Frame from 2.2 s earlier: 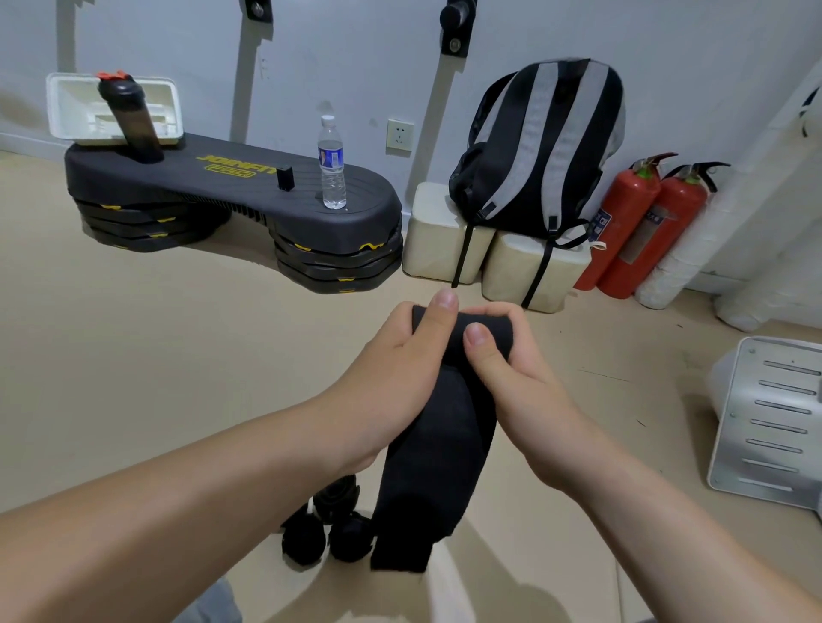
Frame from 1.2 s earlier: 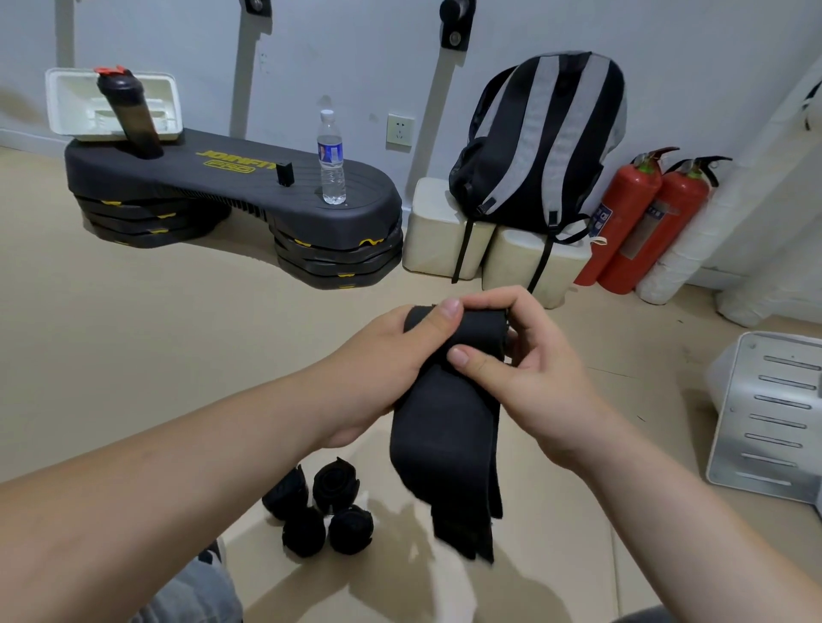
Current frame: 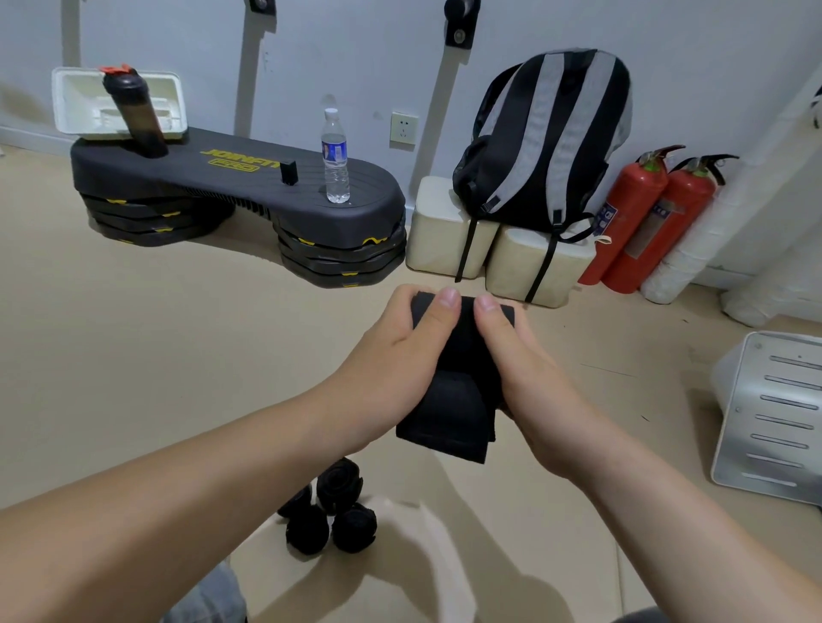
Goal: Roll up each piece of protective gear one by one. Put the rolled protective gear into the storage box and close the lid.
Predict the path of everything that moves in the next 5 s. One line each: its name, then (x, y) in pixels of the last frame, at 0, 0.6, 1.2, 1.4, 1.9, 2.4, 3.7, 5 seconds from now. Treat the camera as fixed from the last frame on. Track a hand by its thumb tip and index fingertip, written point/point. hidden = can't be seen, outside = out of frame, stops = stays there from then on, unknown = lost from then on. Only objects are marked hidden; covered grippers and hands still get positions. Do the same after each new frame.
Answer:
black protective wrap: (460, 360) (458, 369) (462, 359) (482, 344) (471, 326) (447, 348) (566, 442) (537, 518)
left hand: (450, 285)/(455, 303) (448, 280)/(471, 322) (442, 289)/(459, 306) (464, 330)/(456, 356) (432, 317)/(433, 334) (461, 323)/(457, 333) (599, 434)/(590, 438) (566, 520)/(535, 496)
right hand: (477, 293)/(452, 310) (463, 362)/(451, 307) (478, 300)/(448, 317) (498, 298)/(474, 309) (469, 355)/(484, 295) (458, 357)/(454, 312) (566, 475)/(587, 422) (548, 564)/(550, 551)

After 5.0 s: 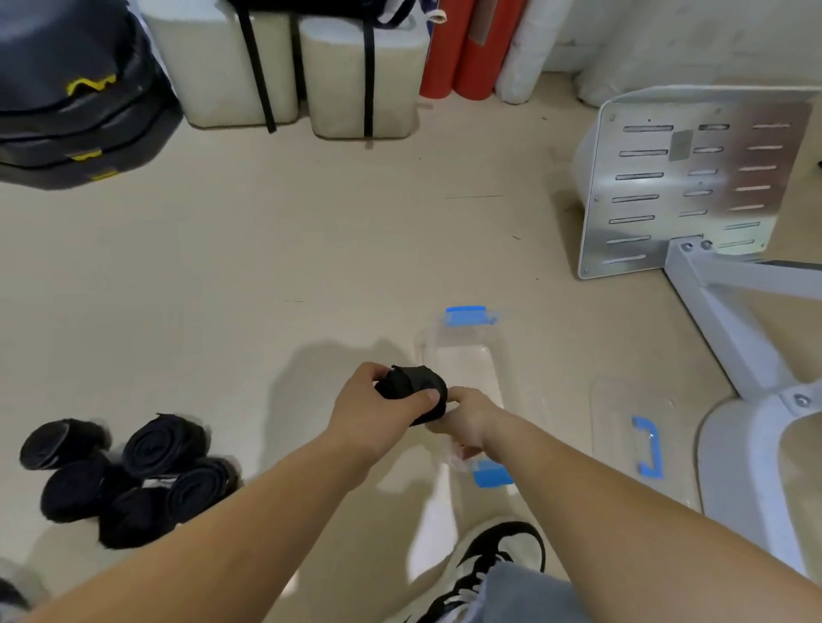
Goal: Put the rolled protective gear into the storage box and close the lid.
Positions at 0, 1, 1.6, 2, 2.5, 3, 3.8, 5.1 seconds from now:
black protective wrap: (414, 389) (343, 356) (387, 376) (389, 379) (401, 368) (406, 360) stops
rolled black wrap: (202, 489) hidden (246, 456) (351, 359) (378, 373) (364, 366) stops
rolled black wrap: (135, 516) (135, 516) (135, 516) (135, 516) (135, 516) (135, 516) (141, 514) (170, 503)
left hand: (432, 391)/(397, 375) (222, 457)/(211, 437) (245, 464)/(239, 438) (360, 370)/(360, 340) (364, 372)/(370, 354) (347, 395)/(324, 360) (109, 549)/(114, 475) (155, 519)/(135, 468)
right hand: (435, 429)/(437, 412) (313, 379)/(346, 355) (380, 383)/(394, 368) (391, 395)/(388, 376) (404, 390)/(400, 367) (364, 421)/(360, 400) (164, 467)/(134, 418) (89, 440)/(59, 424)

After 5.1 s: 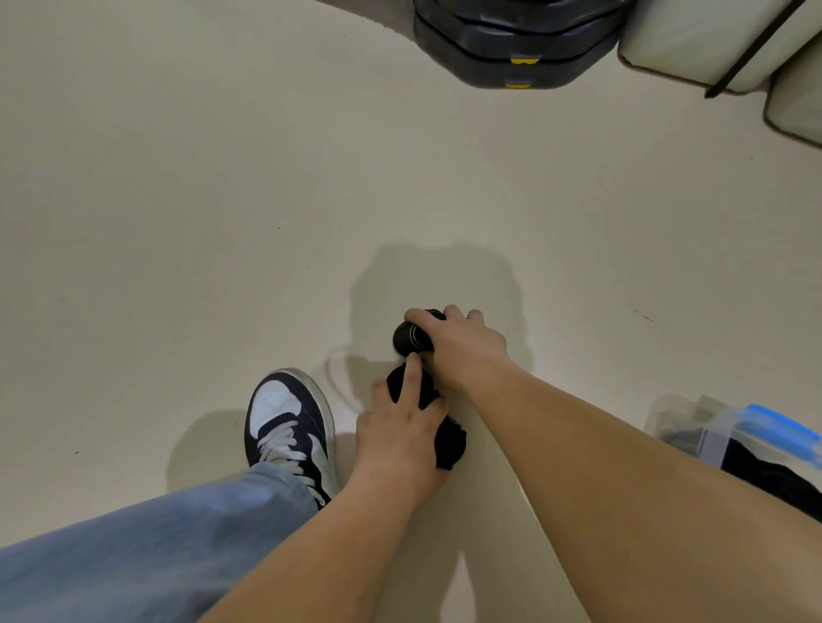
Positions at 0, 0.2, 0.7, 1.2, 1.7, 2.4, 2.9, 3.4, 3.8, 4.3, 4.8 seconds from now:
rolled black wrap: (467, 379) (467, 376) (651, 449) outside outside (751, 619) outside hidden hidden hidden hidden
rolled black wrap: (410, 384) (410, 379) (495, 376) (809, 522) hidden hidden (695, 508) (691, 510) (712, 506) stops
rolled black wrap: (447, 442) (454, 435) (543, 453) outside outside (723, 599) (744, 619) (745, 618) outside outside outside
small black roll with pale trim: (416, 334) (451, 333) (656, 394) outside outside hidden hidden (795, 557) outside outside outside
clear storage box with blue latches: (758, 475) (758, 475) (758, 475) (758, 475) (758, 475) (758, 475) (758, 475) (758, 475) (758, 475) (758, 475) outside
left hand: (449, 460)/(447, 397) (451, 457)/(443, 403) (545, 484)/(532, 439) outside outside/(781, 615) (719, 598)/(742, 546) (726, 587)/(734, 551) (661, 585)/(695, 596) outside outside outside
right hand: (425, 346)/(410, 316) (460, 344)/(450, 311) (667, 413)/(660, 360) outside (814, 595)/(820, 589) (800, 568)/(811, 542) (819, 565)/(816, 545) outside/(766, 570) outside outside outside

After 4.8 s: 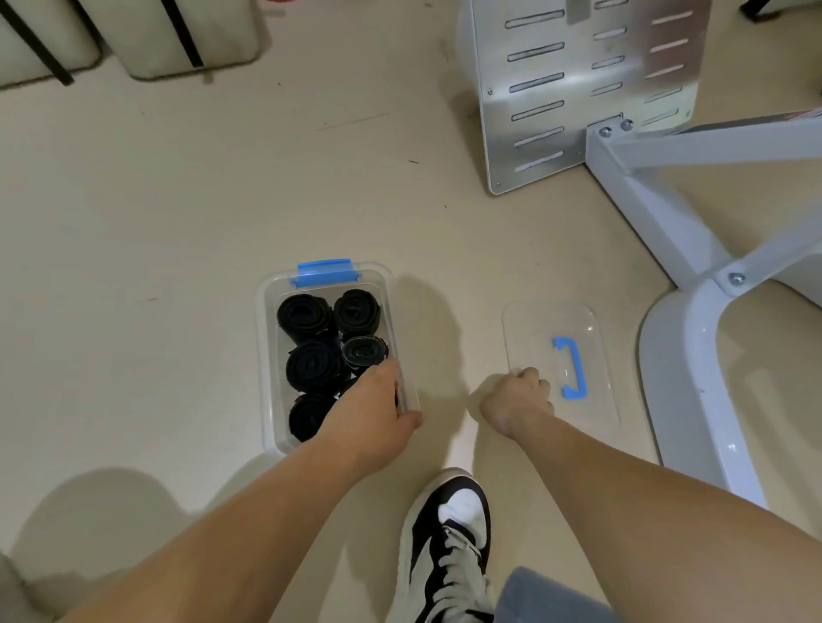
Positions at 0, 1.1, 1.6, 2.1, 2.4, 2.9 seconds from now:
black protective wrap: (357, 312) (357, 312) (389, 328) (359, 317) (363, 319) (354, 318)
clear storage box with blue latches: (334, 364) (347, 367) (345, 390) (332, 399) stops
clear lid with blue handle: (563, 369) (323, 352) (329, 377) (308, 391) stops
left hand: (422, 413)/(414, 389) (276, 424)/(251, 394) (250, 438)/(246, 418) (250, 453)/(226, 444) (248, 451)/(238, 462) (271, 490)/(266, 502)
right hand: (504, 400)/(512, 385) (372, 332)/(375, 326) (381, 412)/(401, 425) (344, 343)/(372, 325) (343, 342)/(372, 307) (361, 348)/(399, 362)

